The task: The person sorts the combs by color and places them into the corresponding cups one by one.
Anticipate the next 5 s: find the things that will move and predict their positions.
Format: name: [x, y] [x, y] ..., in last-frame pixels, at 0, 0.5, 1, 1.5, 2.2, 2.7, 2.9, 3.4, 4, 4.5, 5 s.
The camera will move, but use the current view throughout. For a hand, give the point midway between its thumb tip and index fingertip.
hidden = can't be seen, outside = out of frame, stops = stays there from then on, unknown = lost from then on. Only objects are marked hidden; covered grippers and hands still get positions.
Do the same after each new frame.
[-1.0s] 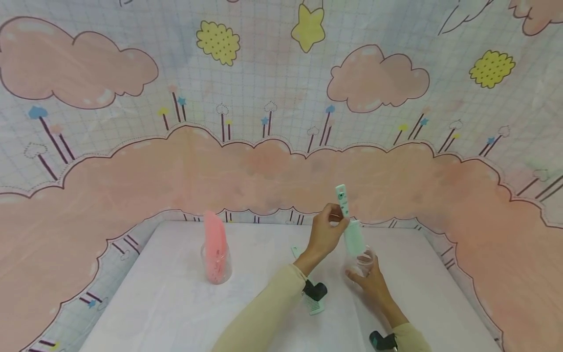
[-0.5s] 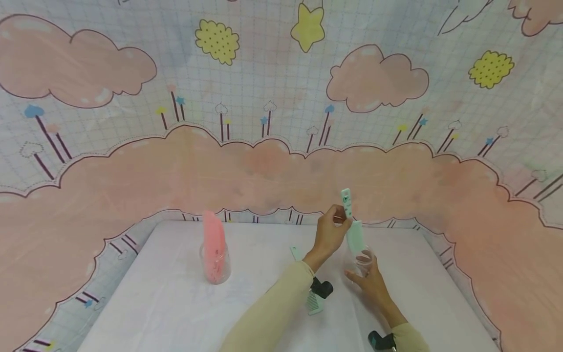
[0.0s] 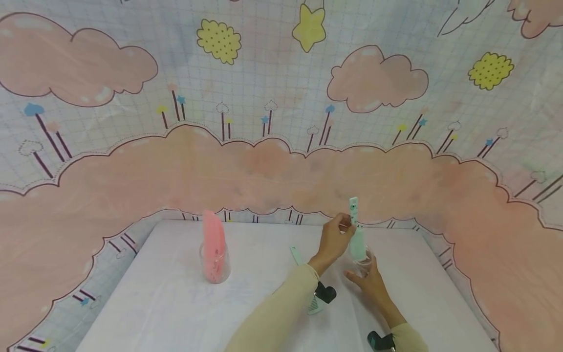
mint green comb with patterned handle: [356, 230] [358, 238] [355, 243] stops
left hand: [349, 223] [350, 230] [348, 235] [347, 239] [345, 235] [335, 238] [327, 240] [310, 248] [296, 255] stops

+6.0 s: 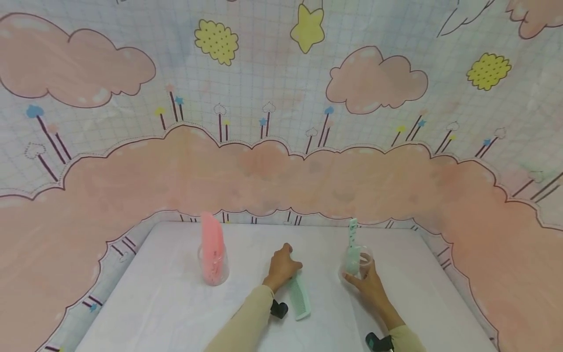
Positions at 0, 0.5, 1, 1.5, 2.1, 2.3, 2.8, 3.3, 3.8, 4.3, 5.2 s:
mint green comb with patterned handle: [295, 284] [292, 287] [293, 284] [300, 277] [305, 261] [306, 255] [317, 247] [331, 243] [342, 237] [343, 225] [352, 240]
left hand: [290, 258] [285, 257] [286, 262] [296, 255] [299, 241] [301, 236] [311, 231] [323, 229] [332, 223] [334, 213] [343, 225]

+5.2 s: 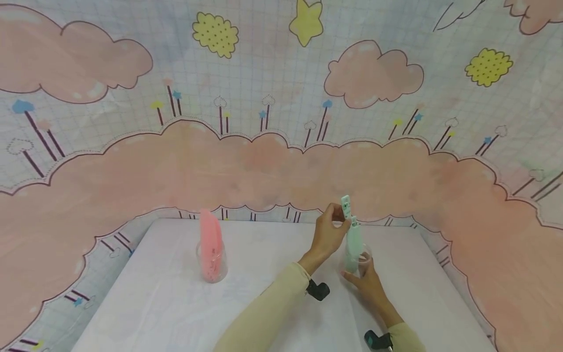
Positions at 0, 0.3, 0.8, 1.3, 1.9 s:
mint green comb with patterned handle: [352, 230] [351, 231] [354, 230] [352, 236] [351, 245]
left hand: [342, 216] [343, 216] [345, 217] [344, 224] [343, 234]

